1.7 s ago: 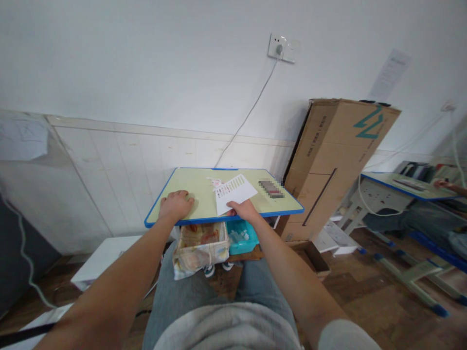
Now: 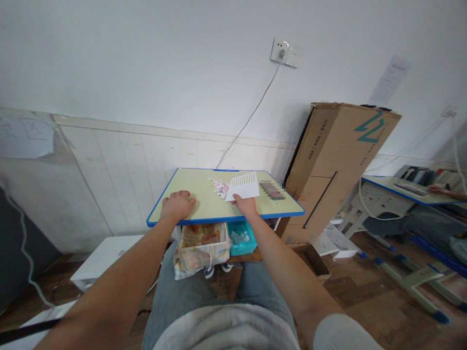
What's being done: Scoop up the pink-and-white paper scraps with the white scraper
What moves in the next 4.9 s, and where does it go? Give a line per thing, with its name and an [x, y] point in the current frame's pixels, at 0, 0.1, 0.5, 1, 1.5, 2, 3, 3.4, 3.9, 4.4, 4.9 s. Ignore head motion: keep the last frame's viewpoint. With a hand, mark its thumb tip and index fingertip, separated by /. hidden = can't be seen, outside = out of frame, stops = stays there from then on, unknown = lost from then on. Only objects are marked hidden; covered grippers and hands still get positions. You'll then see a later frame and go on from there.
white slotted plastic scraper: hidden [244, 188] [240, 190] [239, 189] [239, 191] [238, 191] [235, 194] [262, 185] [248, 183] [255, 189] [254, 188]
left hand: [192, 198]/[189, 195] [192, 198]/[189, 195] [192, 198]/[189, 195] [192, 198]/[189, 195] [192, 198]/[189, 195] [192, 198]/[188, 195] [192, 198]/[189, 195] [191, 199]/[189, 197] [191, 186]/[190, 186] [207, 178]/[207, 176] [201, 178]/[201, 176]

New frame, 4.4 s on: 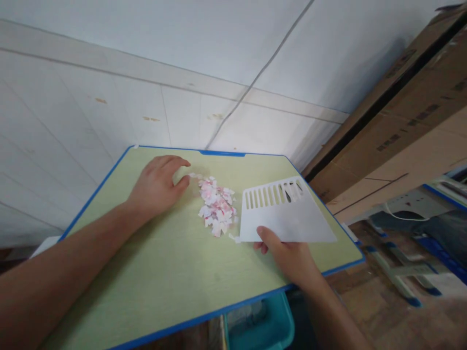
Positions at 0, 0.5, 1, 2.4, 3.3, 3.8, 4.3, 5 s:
white slotted plastic scraper: [282, 211] [279, 210] [284, 210] [283, 237] [283, 221] [245, 180] [254, 197] [296, 241]
left hand: [185, 175]/[187, 167] [174, 172]/[176, 167] [201, 184]/[206, 172] [184, 184]/[184, 175] [254, 214]/[247, 207] [236, 183]/[226, 181] unknown
right hand: [255, 227]/[259, 247] [257, 227]/[262, 245] [261, 231]/[266, 246] [266, 266]/[272, 275] [257, 251]/[254, 212] [278, 196]/[262, 201] [242, 213]/[239, 191] [280, 258]/[281, 234]

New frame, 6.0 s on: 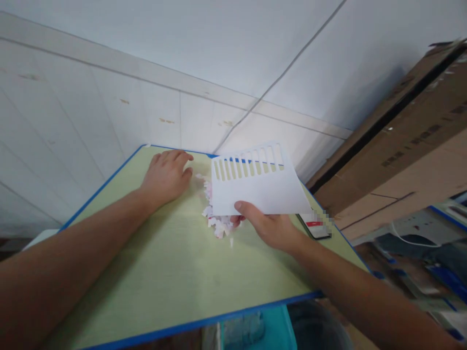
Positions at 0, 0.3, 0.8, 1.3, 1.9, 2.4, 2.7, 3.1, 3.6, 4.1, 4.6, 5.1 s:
white slotted plastic scraper: [258, 182] [256, 196] [265, 203] [247, 222] [243, 241] [242, 237] [253, 205] [247, 214] [238, 230] [237, 230] [234, 236] [276, 187]
left hand: [190, 168]/[194, 162] [191, 175]/[201, 169] stops
right hand: [230, 206]/[237, 224] [228, 215]/[238, 232] [248, 227]/[256, 241] [244, 253]/[257, 266] [249, 274]/[255, 281] [247, 271]/[251, 277] [238, 239]/[252, 252] [227, 251]/[243, 264] [222, 272]/[239, 285] [221, 272]/[236, 279] [216, 294]/[236, 300] [246, 209]/[257, 227]

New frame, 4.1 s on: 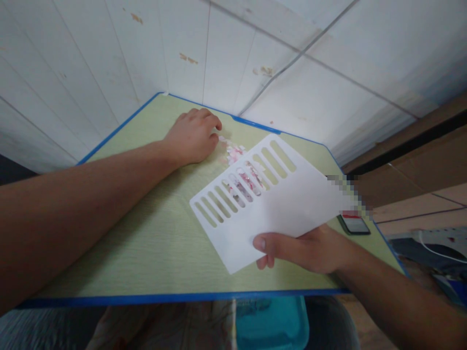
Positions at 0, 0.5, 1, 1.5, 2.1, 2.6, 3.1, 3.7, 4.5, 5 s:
white slotted plastic scraper: [266, 203] [262, 210] [331, 157] [311, 157] [280, 180] [262, 206] [266, 204] [312, 156] [266, 186] [270, 183]
right hand: [244, 247]/[259, 258] [237, 271]/[257, 279] [279, 180]/[290, 205] [282, 180]/[292, 193] [266, 215]/[269, 212] [272, 256]/[268, 244] [275, 251]/[271, 240] [283, 179]/[291, 197] [247, 237]/[261, 229] [247, 226]/[261, 227]

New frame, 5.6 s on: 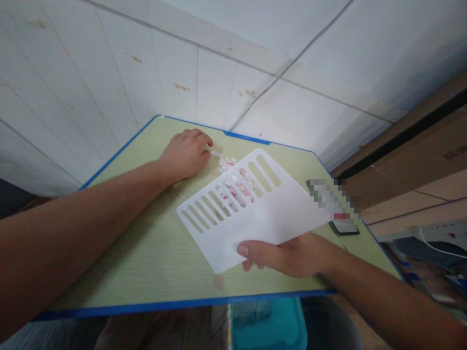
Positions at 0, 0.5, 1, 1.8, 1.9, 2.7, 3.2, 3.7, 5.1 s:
white slotted plastic scraper: [249, 209] [245, 216] [283, 179] [268, 194] [260, 204] [272, 185] [277, 180] [275, 185] [255, 215]
right hand: [227, 261]/[246, 268] [229, 271]/[246, 286] [255, 207]/[271, 220] [251, 231]/[260, 229] [251, 239]/[256, 232] [252, 217]/[262, 223] [251, 210]/[265, 220] [253, 218]/[268, 223] [255, 253]/[253, 243]

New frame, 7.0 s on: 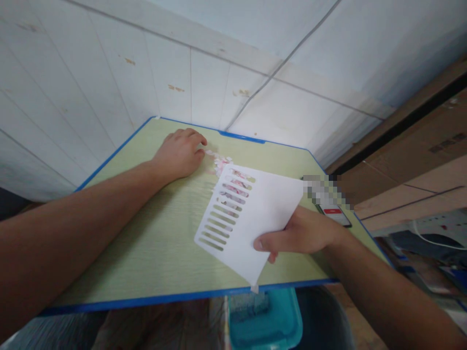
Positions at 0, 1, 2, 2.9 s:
white slotted plastic scraper: [248, 218] [297, 219] [267, 191] [274, 188]
left hand: [199, 153]/[206, 145] [172, 188]/[167, 176] stops
right hand: [249, 253]/[244, 240] [282, 233]/[289, 236] [243, 197]/[245, 202] [246, 193]/[248, 193]

